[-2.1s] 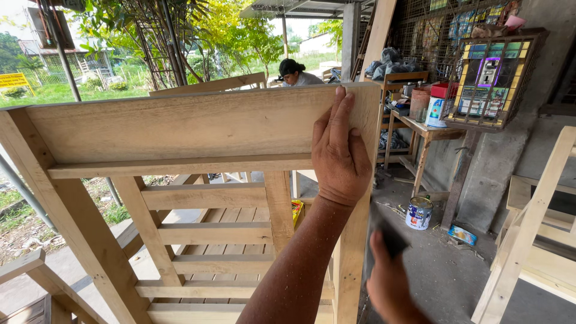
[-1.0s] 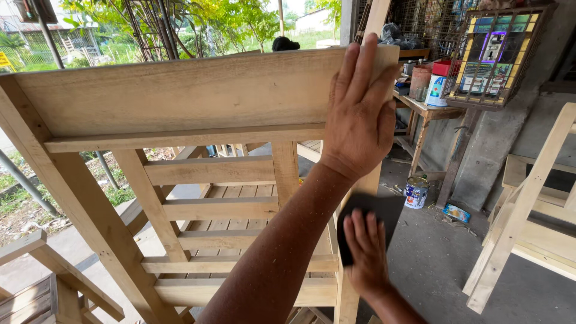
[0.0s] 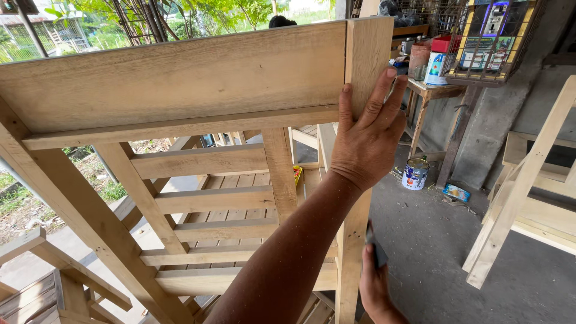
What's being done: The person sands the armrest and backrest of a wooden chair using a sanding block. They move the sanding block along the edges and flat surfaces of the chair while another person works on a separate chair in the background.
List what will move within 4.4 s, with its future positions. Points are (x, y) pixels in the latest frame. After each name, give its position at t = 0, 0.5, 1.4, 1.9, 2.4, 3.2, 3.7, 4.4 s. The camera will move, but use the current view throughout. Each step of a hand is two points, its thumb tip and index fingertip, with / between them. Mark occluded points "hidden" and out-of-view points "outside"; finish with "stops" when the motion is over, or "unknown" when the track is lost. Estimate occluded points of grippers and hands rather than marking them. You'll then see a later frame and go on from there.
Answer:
dark sandpaper sanding block: (375, 249) (372, 261) (376, 226) (379, 224) (369, 229) (375, 229) (379, 222) (380, 215)
left hand: (388, 123)/(391, 127) (387, 127)/(391, 128) (383, 134)/(387, 134) (384, 135)/(388, 135) (386, 131)/(390, 129) (386, 135)/(390, 132) (387, 135)/(389, 134) (382, 160)/(383, 161)
right hand: (368, 239)/(373, 223) (370, 238)/(362, 234) (367, 219)/(359, 230) (371, 218)/(364, 214) (360, 225)/(368, 199) (369, 222)/(366, 226) (372, 209)/(363, 214) (377, 204)/(365, 202)

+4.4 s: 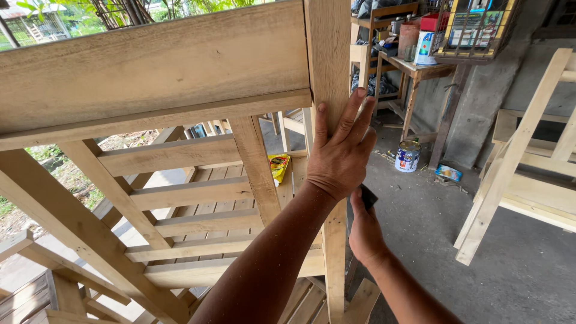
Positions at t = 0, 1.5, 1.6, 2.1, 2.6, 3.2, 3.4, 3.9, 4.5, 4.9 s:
dark sandpaper sanding block: (364, 200) (360, 231) (359, 236) (362, 228) (359, 215) (360, 221) (359, 149) (359, 164) (354, 201) (349, 185)
left hand: (359, 144)/(360, 145) (365, 173)/(362, 173) (366, 174)/(363, 175) (369, 171)/(376, 158) (359, 145)/(374, 123) (347, 135)/(360, 101) (356, 137)/(362, 104) (354, 134)/(363, 105) (352, 135)/(359, 106) (349, 134)/(361, 106)
right hand: (358, 189)/(349, 187) (354, 223)/(348, 217) (353, 225)/(347, 218) (346, 222)/(346, 203) (344, 208)/(340, 195) (346, 204)/(345, 197) (335, 178)/(341, 151) (347, 169)/(338, 154) (340, 189)/(329, 184) (335, 180)/(324, 174)

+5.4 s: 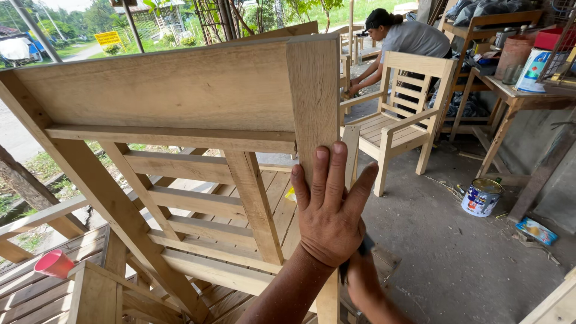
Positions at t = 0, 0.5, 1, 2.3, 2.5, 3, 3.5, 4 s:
dark sandpaper sanding block: (362, 248) (359, 270) (352, 258) (348, 261) (348, 261) (355, 257) (352, 261) (360, 270)
left hand: (346, 191)/(370, 163) (361, 194)/(379, 176) (346, 189)/(370, 165) (333, 181)/(319, 145) (337, 184)/(330, 145) (338, 181)/(334, 143) (332, 176)/(331, 139) (341, 183)/(346, 145)
right hand: (346, 234)/(342, 220) (346, 255)/(345, 237) (336, 235)/(338, 218) (330, 238)/(328, 219) (337, 239)/(335, 220) (340, 255)/(339, 233) (338, 255)/(339, 229) (346, 262)/(341, 261)

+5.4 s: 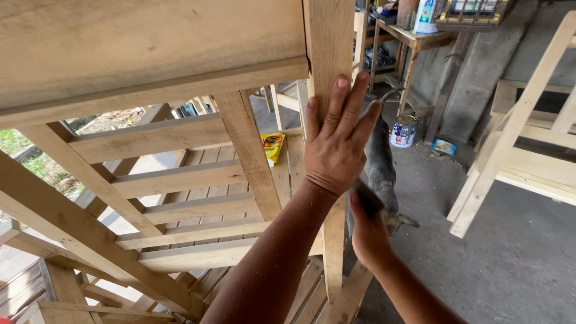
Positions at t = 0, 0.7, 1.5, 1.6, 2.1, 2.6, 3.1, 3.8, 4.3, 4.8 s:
dark sandpaper sanding block: (365, 198) (363, 213) (360, 220) (364, 207) (362, 217) (360, 231) (357, 236) (359, 221) (357, 211) (357, 211)
left hand: (353, 124)/(375, 103) (356, 123)/(375, 107) (357, 139)/(371, 126) (356, 141)/(370, 126) (357, 141)/(370, 126) (358, 141)/(372, 128) (357, 143)/(371, 128) (350, 143)/(365, 129) (347, 145)/(364, 127) (345, 143)/(362, 127)
right hand: (355, 198)/(353, 192) (351, 209)/(345, 209) (350, 209)/(339, 215) (357, 201)/(347, 201) (354, 211)/(343, 215) (349, 221)/(339, 222) (348, 222)/(342, 222) (350, 217)/(347, 214) (350, 206)/(345, 200) (346, 202)/(348, 197)

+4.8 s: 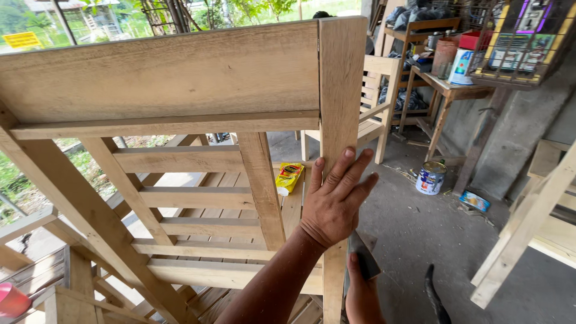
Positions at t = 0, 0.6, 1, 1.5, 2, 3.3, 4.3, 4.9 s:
dark sandpaper sanding block: (364, 257) hidden hidden hidden hidden (334, 155) (331, 168) (328, 157)
left hand: (355, 189)/(373, 176) (374, 194)/(382, 180) (374, 191)/(375, 179) (376, 195)/(379, 182) (378, 197)/(379, 186) (332, 202)/(337, 183) (341, 170)/(326, 154) (325, 177)/(307, 163)
right hand: (352, 246)/(357, 240) (339, 205)/(336, 186) (337, 209)/(339, 189) (332, 204)/(332, 188) (337, 188)/(335, 180) (333, 160)/(328, 144) (327, 166)/(316, 174) (325, 159)/(321, 157)

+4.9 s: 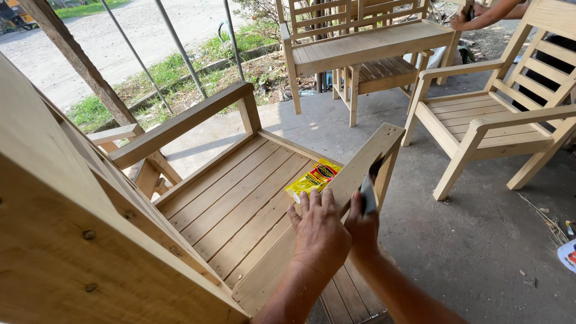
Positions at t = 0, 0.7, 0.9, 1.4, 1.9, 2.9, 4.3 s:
dark sandpaper sanding block: (369, 187) (381, 170) (369, 186) (375, 175) (383, 165) (405, 138) (389, 159)
left hand: (334, 222)/(323, 189) (336, 200)/(325, 179) (335, 201)/(323, 180) (335, 201)/(323, 179) (335, 199)/(323, 179) (351, 193)/(344, 150) (352, 194)/(343, 151)
right hand: (358, 191)/(362, 182) (374, 170)/(365, 173) (362, 188)/(361, 186) (365, 179)/(361, 182) (374, 167)/(364, 170) (400, 128)/(386, 138) (378, 159)/(370, 167)

